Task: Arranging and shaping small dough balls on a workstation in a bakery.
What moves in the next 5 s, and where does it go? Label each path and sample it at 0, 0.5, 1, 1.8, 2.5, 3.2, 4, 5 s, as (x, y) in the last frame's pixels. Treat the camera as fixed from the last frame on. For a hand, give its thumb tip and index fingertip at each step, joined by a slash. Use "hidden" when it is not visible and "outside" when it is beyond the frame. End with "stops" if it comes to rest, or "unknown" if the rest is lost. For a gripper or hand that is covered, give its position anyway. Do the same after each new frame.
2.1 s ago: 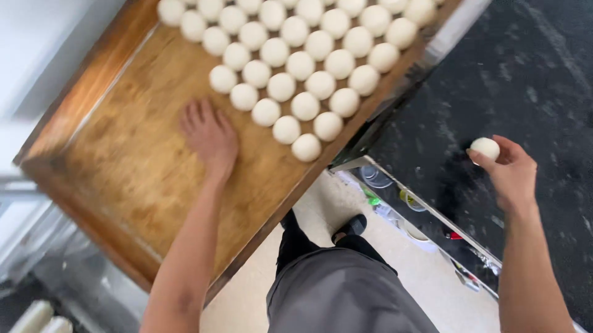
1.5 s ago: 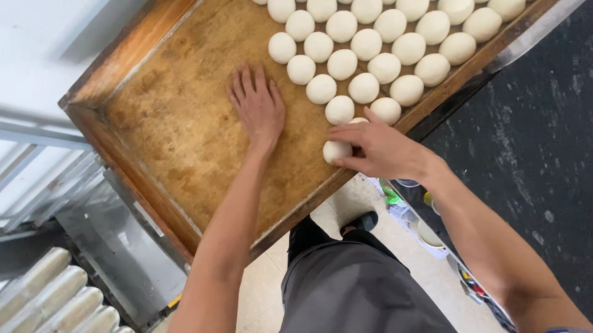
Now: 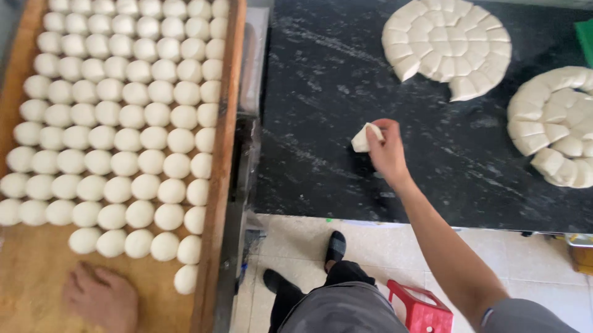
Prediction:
small dough ball: (366, 138) (324, 157) (316, 158) (335, 141) (325, 139) (166, 263) (162, 283) (162, 283)
small dough ball: (406, 68) (406, 68) (406, 68) (406, 68) (406, 68) (406, 68) (406, 68) (362, 128)
right hand: (372, 131)/(377, 127) (307, 157)/(318, 153) (297, 161)/(308, 156) (318, 141)/(326, 138) (309, 140)/(317, 137) (164, 289)/(136, 272) (380, 95)/(384, 88) (353, 137)/(356, 122)

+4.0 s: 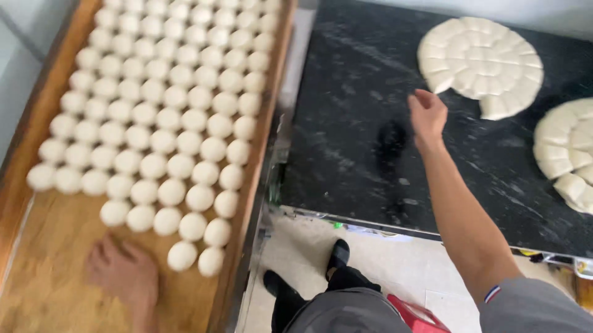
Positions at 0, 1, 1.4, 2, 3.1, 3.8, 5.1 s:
small dough ball: (440, 82) (389, 128) (347, 131) (343, 160) (344, 163) (358, 144) (81, 209)
right hand: (409, 98)/(413, 92) (378, 137)/(383, 122) (330, 135)/(345, 133) (325, 164)/(338, 161) (331, 160)/(339, 156) (349, 154)/(358, 131) (385, 85)/(391, 76)

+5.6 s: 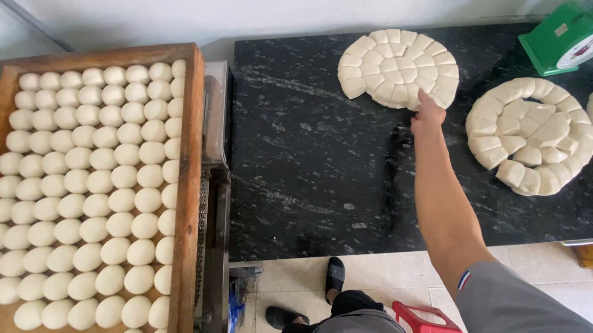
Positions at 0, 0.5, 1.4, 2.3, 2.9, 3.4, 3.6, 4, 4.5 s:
small dough ball: (422, 108) (394, 147) (307, 222) (271, 216) (291, 198) (298, 185) (294, 151) (304, 173) (2, 307)
right hand: (421, 90)/(424, 97) (398, 140)/(400, 137) (297, 217)/(302, 206) (260, 216)/(268, 208) (282, 196)/(285, 190) (286, 188)/(291, 180) (284, 153)/(289, 149) (301, 182)/(303, 159) (27, 288)/(2, 269)

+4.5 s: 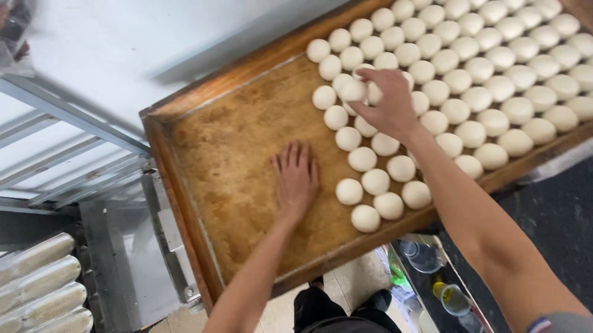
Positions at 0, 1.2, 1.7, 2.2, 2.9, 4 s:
small dough ball: (353, 91) (325, 94) stops
small dough ball: outside outside outside outside (588, 294) (584, 290)
right hand: (367, 97)/(379, 71) outside outside outside (592, 316)/outside outside

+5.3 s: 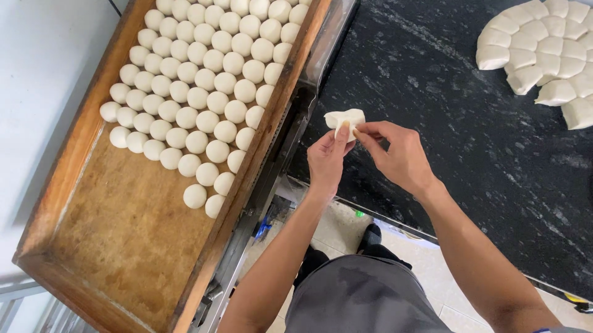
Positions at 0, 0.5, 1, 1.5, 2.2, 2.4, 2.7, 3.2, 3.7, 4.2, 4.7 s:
small dough ball: (345, 122) (351, 125) (357, 131) (331, 150) (338, 158) (346, 155) (380, 127) (362, 152) (366, 135) (366, 133) (372, 131)
left hand: (342, 129)/(354, 127) (350, 131)/(360, 128) (356, 135)/(365, 134) (327, 151)/(336, 149) (334, 153)/(341, 159) (355, 154)/(352, 157) (376, 152)/(384, 129) (258, 167)/(253, 152) (83, 281)/(57, 283) (93, 291)/(51, 307) (91, 294)/(52, 301)
right hand: (361, 137)/(361, 127) (374, 126)/(367, 128) (396, 122)/(381, 128) (458, 133)/(455, 126) outside (453, 62)/(466, 52) (420, 107)/(414, 100) (355, 152)/(357, 144) (350, 133)/(356, 126) (346, 132)/(354, 127) (353, 127)/(360, 125)

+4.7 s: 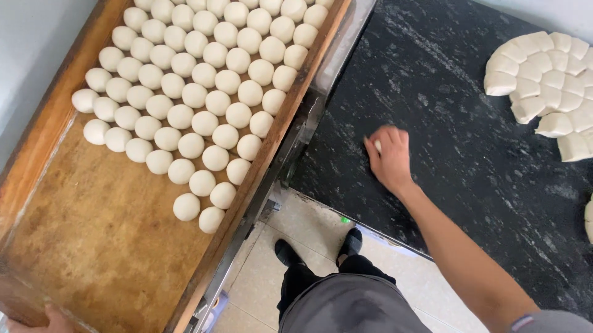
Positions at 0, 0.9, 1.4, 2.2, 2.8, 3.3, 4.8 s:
small dough ball: (379, 145) (406, 115) (302, 118) (172, 191) stops
small dough piece: (527, 109) (527, 109) hidden hidden (537, 107) (499, 130) (419, 120)
left hand: (53, 304)/(2, 314) (72, 293)/(17, 314) (74, 285)/(10, 305) (87, 264)/(35, 273) (144, 206)/(126, 201) (146, 205)/(128, 199) (132, 212)/(110, 209)
right hand: (366, 141)/(374, 139) (390, 109)/(399, 109) (282, 144)/(282, 117) (244, 119)/(240, 99) (546, 104)/(551, 114) (489, 128)/(513, 125) (401, 116)/(415, 115)

